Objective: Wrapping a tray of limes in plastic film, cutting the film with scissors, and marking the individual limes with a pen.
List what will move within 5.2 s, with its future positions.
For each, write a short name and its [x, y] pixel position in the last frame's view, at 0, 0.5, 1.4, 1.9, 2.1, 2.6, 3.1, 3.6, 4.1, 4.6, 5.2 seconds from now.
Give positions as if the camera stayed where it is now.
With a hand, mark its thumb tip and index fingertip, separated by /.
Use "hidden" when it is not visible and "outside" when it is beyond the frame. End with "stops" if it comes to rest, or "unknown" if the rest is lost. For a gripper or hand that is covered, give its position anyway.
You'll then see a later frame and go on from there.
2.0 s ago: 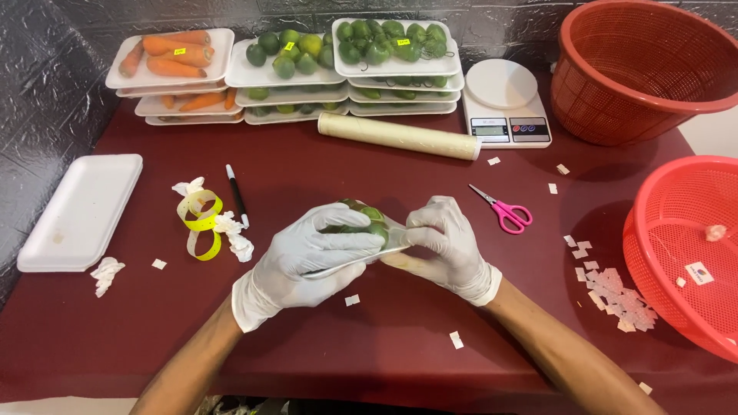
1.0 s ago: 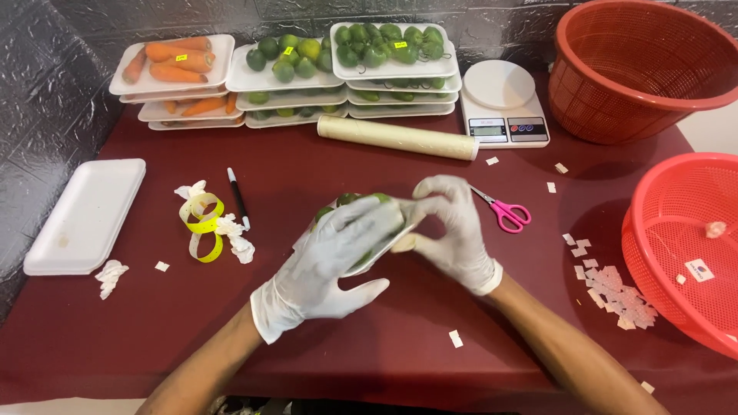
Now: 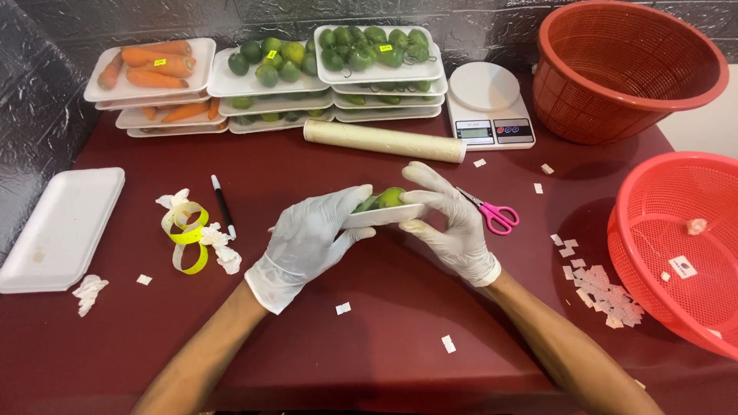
white foam tray of limes: [360, 213] [371, 216] [372, 209] [368, 208] [370, 211] [369, 217] [370, 219] [367, 225] [370, 225] [389, 219] [358, 197]
left hand: [372, 229]/[371, 190] [379, 233]/[379, 195] [344, 226]/[342, 189] [335, 220]/[336, 188] [340, 227]/[340, 201] [351, 240]/[350, 222] [352, 240]/[353, 223] [357, 244]/[355, 227] [361, 243]/[354, 213] [362, 239]/[355, 209] [358, 224]/[347, 179]
right hand: [400, 222]/[404, 194] [394, 223]/[395, 205] [399, 219]/[402, 204] [410, 215]/[400, 202] [405, 230]/[406, 194] [393, 218]/[394, 210] [385, 221]/[391, 214] [374, 226]/[372, 216] [361, 237]/[349, 216] [344, 234]/[338, 216] [356, 207]/[366, 193]

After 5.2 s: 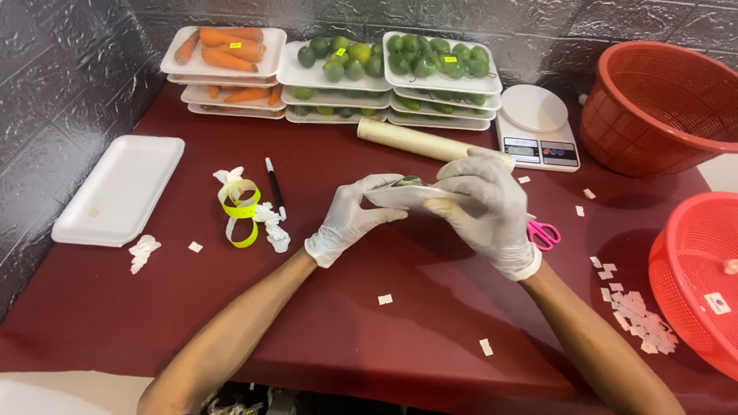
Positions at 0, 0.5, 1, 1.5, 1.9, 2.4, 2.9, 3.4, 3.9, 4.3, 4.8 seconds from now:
white foam tray of limes: [421, 194] [422, 195] [430, 204] [423, 210] [418, 213] [453, 189] [440, 199] [443, 204] [443, 204] [420, 188] [425, 191]
left hand: [412, 220]/[406, 177] [412, 214]/[394, 171] [424, 233]/[394, 156] [429, 226]/[419, 186] [431, 228]/[421, 183] [405, 210]/[385, 166] [413, 220]/[394, 169] [411, 221]/[396, 175] [418, 223]/[396, 172] [420, 216]/[420, 189] [423, 215]/[416, 188]
right hand: [423, 202]/[436, 190] [449, 206]/[449, 196] [437, 223]/[440, 206] [424, 225]/[420, 216] [402, 225]/[397, 214] [522, 173]/[521, 171] [458, 205]/[469, 172] [404, 222]/[410, 189] [402, 216]/[406, 201] [428, 198]/[439, 171] [429, 204]/[440, 172]

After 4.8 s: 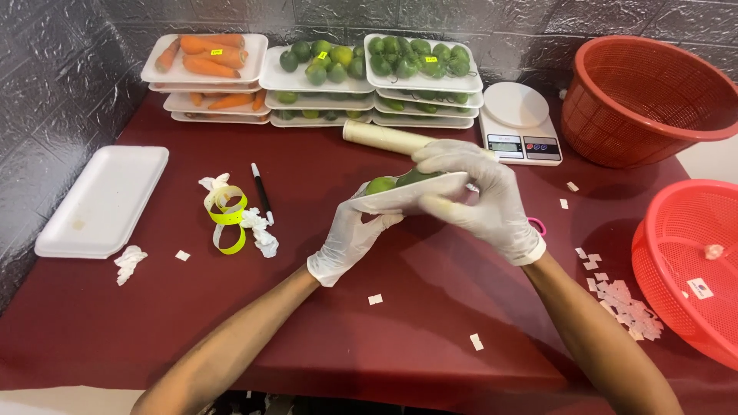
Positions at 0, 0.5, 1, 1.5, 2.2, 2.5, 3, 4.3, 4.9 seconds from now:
white foam tray of limes: [409, 190] [409, 192] [416, 190] [411, 192] [411, 231] [409, 231] [418, 223] stops
pink-handled scissors: [535, 226] [535, 226] [535, 226] [535, 226] [535, 226] [535, 226] [535, 226] [510, 220] [461, 208]
coiled yellow label strip: [227, 217] [227, 217] [227, 217] [227, 217] [227, 217] [227, 217] [227, 217] [235, 183] [263, 189]
left hand: [409, 214]/[401, 187] [406, 215]/[393, 185] [400, 209]/[386, 180] [392, 207]/[387, 176] [368, 189]/[357, 172] [361, 188]/[353, 182] [359, 199]/[357, 188] [246, 178]/[242, 182] [287, 197]/[285, 179]
right hand: [412, 203]/[421, 170] [422, 190]/[424, 182] [413, 203]/[421, 179] [410, 214]/[410, 207] [465, 296]/[464, 216] [448, 242]/[455, 195] [445, 250]/[443, 191] [534, 231]/[529, 201] [481, 221]/[478, 196]

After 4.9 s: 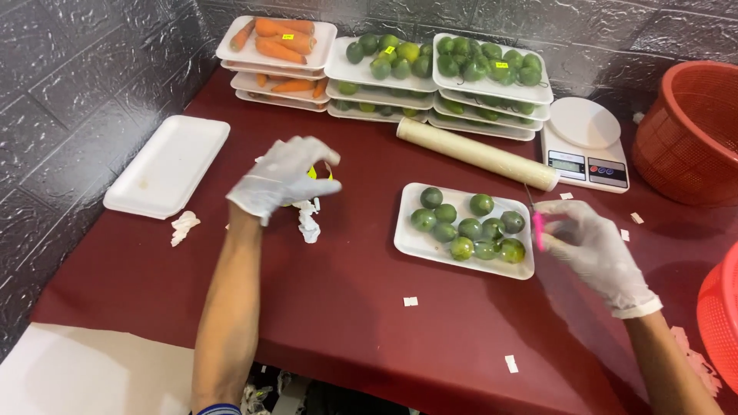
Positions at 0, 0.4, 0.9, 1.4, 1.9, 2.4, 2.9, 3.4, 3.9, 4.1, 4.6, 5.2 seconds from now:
pink-handled scissors: [537, 224] [465, 246] [466, 267] [474, 266] [472, 268] [470, 269] [466, 267] [464, 267] [453, 272] [451, 273] [434, 274] [428, 297]
coiled yellow label strip: [314, 174] [338, 170] [362, 201] [367, 203] [368, 202] [370, 202] [369, 198] [370, 197] [372, 197] [364, 199] [368, 208] [368, 208]
small yellow sticker: hidden hidden hidden hidden hidden hidden hidden hidden hidden hidden [434, 229] [449, 233]
left hand: [335, 185]/[335, 167] [361, 181]/[354, 180] [421, 207]/[433, 215] [446, 229]/[445, 244] [449, 230]/[452, 242] [449, 230]/[449, 244] [447, 230]/[448, 241] [446, 230]/[449, 239] [441, 232]/[464, 236] [437, 229]/[445, 251] [431, 221]/[445, 228] [441, 221]/[448, 218]
right hand: [533, 239]/[533, 213] [447, 264]/[447, 235] [446, 287]/[442, 262] [459, 290]/[449, 259] [460, 294]/[452, 263] [459, 295]/[451, 262] [458, 293]/[453, 261] [451, 289]/[449, 261] [446, 287]/[437, 263] [441, 287]/[436, 262] [437, 290]/[433, 266] [439, 303]/[427, 295]

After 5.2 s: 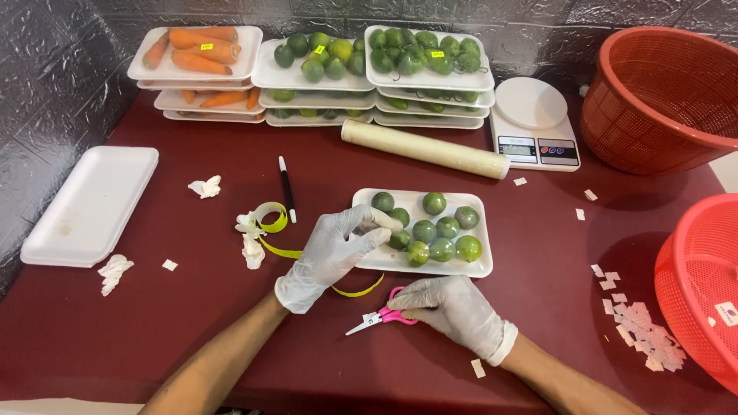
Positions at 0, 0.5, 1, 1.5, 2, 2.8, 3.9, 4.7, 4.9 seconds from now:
small yellow sticker: [398, 244] [413, 247] [416, 257] [419, 262] [420, 265] [422, 263] hidden [427, 232] [429, 229]
left hand: [387, 232]/[396, 227] [408, 245]/[407, 234] [419, 261]/[412, 248] [419, 265]/[406, 257] [424, 268]/[418, 259] [427, 273]/[418, 258] [424, 226]/[424, 225] [402, 225]/[420, 231] [396, 225]/[420, 229]
right hand: [400, 315]/[386, 309] [403, 282]/[408, 269] [415, 270]/[418, 256] [419, 270]/[421, 268] [415, 276]/[417, 270] [425, 262]/[424, 267] [503, 210]/[509, 195] [447, 241]/[425, 224] [448, 239]/[424, 224]

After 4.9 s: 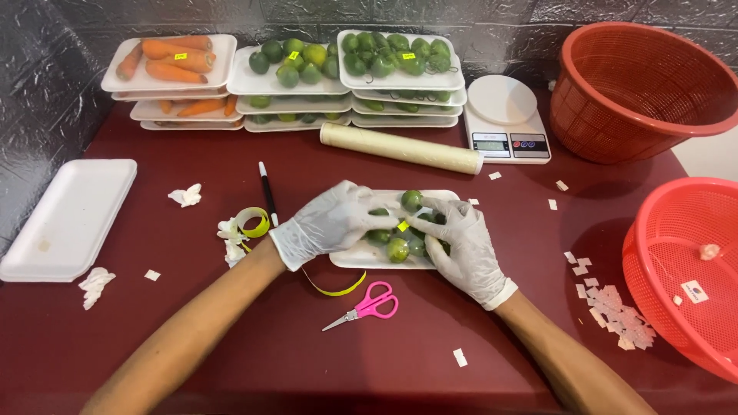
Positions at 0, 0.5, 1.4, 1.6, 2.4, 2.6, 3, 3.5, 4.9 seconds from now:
black pen with white ends: [268, 194] [267, 193] [439, 279] [447, 280] [474, 234] [469, 231] [460, 212] [469, 215] [465, 222]
left hand: [376, 223]/[398, 226] [279, 172]/[251, 165] [391, 271]/[395, 260] [390, 270]/[382, 276] [326, 228]/[334, 241] [319, 192]/[308, 209] [344, 200]/[342, 208] [342, 203]/[344, 197] [343, 205]/[349, 178]
right hand: [426, 234]/[402, 220] [426, 234]/[403, 217] [423, 266]/[388, 264] [419, 269]/[394, 287] [457, 218]/[440, 199] [421, 221]/[429, 211] [421, 214]/[421, 216] [430, 210]/[428, 213] [422, 226]/[422, 227]

